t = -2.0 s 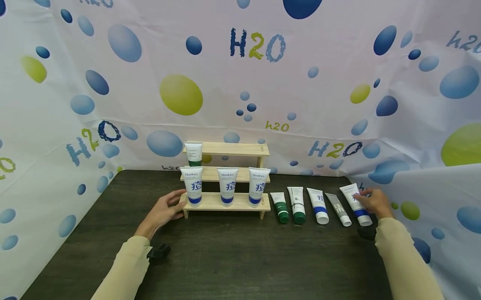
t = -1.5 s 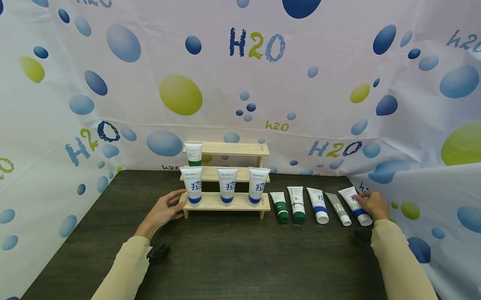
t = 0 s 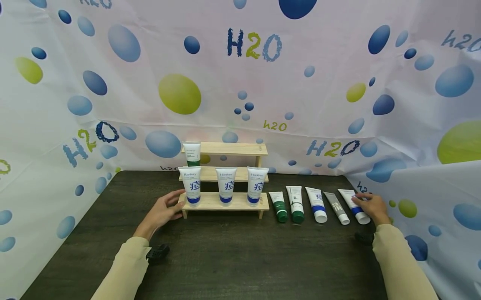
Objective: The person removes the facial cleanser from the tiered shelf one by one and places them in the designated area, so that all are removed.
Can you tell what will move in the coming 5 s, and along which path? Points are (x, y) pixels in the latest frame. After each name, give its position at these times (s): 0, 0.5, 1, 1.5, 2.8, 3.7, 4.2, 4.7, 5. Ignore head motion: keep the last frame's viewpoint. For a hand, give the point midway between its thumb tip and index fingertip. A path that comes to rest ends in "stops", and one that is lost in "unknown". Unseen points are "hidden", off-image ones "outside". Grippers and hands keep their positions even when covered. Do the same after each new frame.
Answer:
right hand: (357, 198) (356, 189) (326, 170) (291, 158) (222, 148) (198, 150) (196, 154) stops

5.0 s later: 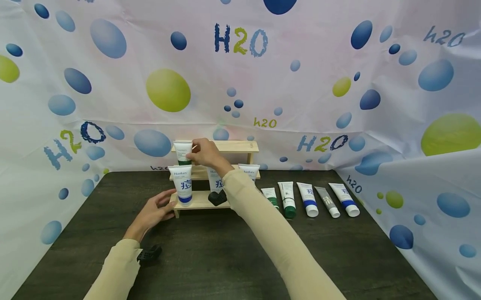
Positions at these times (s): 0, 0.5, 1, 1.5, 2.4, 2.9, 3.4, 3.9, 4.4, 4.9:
white and green cleanser tube: (184, 157) (186, 158) (186, 155) (189, 145) (225, 131) (247, 140) (260, 150) (273, 156) (289, 168) (306, 182)
right hand: (185, 155) (187, 154) (186, 148) (191, 139) (228, 122) (250, 130) (263, 140) (274, 148) (291, 161) (309, 177)

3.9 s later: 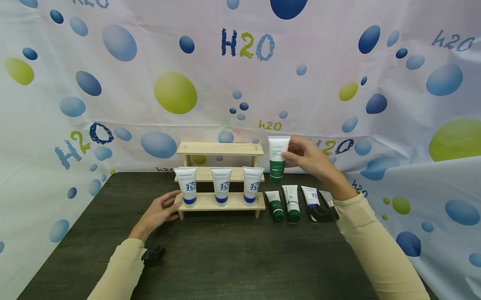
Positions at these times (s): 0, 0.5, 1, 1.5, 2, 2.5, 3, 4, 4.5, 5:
white and green cleanser tube: (277, 159) (293, 171) (310, 185) (321, 196) (336, 205) (347, 218) (355, 230) (361, 236) (363, 241) (363, 244)
right hand: (279, 151) (296, 164) (314, 180) (326, 191) (339, 197) (348, 207) (355, 220) (361, 223) (362, 229) (363, 233)

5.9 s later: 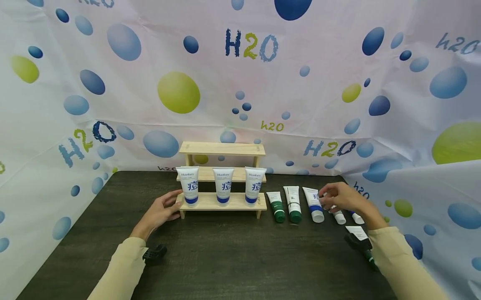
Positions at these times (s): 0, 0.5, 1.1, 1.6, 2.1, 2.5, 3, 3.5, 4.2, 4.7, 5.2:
white and blue cleanser tube: (253, 187) (253, 187) (253, 187) (253, 187) (253, 187) (255, 188) (261, 188) (273, 191) (297, 199) (310, 205) (320, 213)
right hand: (319, 200) (284, 189) (264, 183) (254, 184) (253, 184) (255, 184) (262, 184) (274, 187) (296, 193) (309, 201) (318, 207)

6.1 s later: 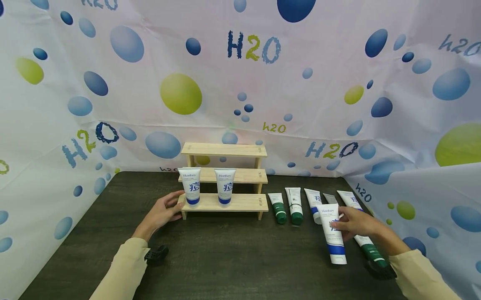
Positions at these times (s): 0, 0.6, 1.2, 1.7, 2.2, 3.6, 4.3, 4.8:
white and blue cleanser tube: (333, 234) (338, 244) (341, 249) (341, 251) (344, 252) stops
right hand: (331, 224) (334, 233) (338, 236) (339, 241) (341, 239) (275, 197) (245, 186) (233, 186)

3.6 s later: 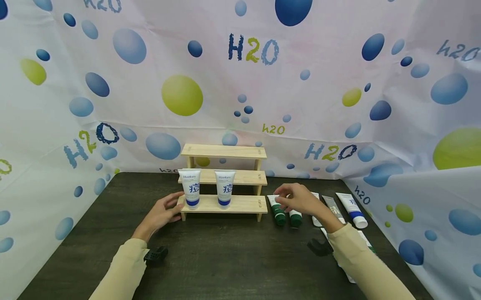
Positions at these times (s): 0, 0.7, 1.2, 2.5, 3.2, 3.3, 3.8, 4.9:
white and blue cleanser tube: (224, 189) (224, 189) (224, 189) (224, 190) (233, 193) (235, 193) (246, 196) (274, 207)
right hand: (274, 198) (245, 187) (233, 187) (225, 188) (233, 191) (235, 192) (247, 195) (274, 205)

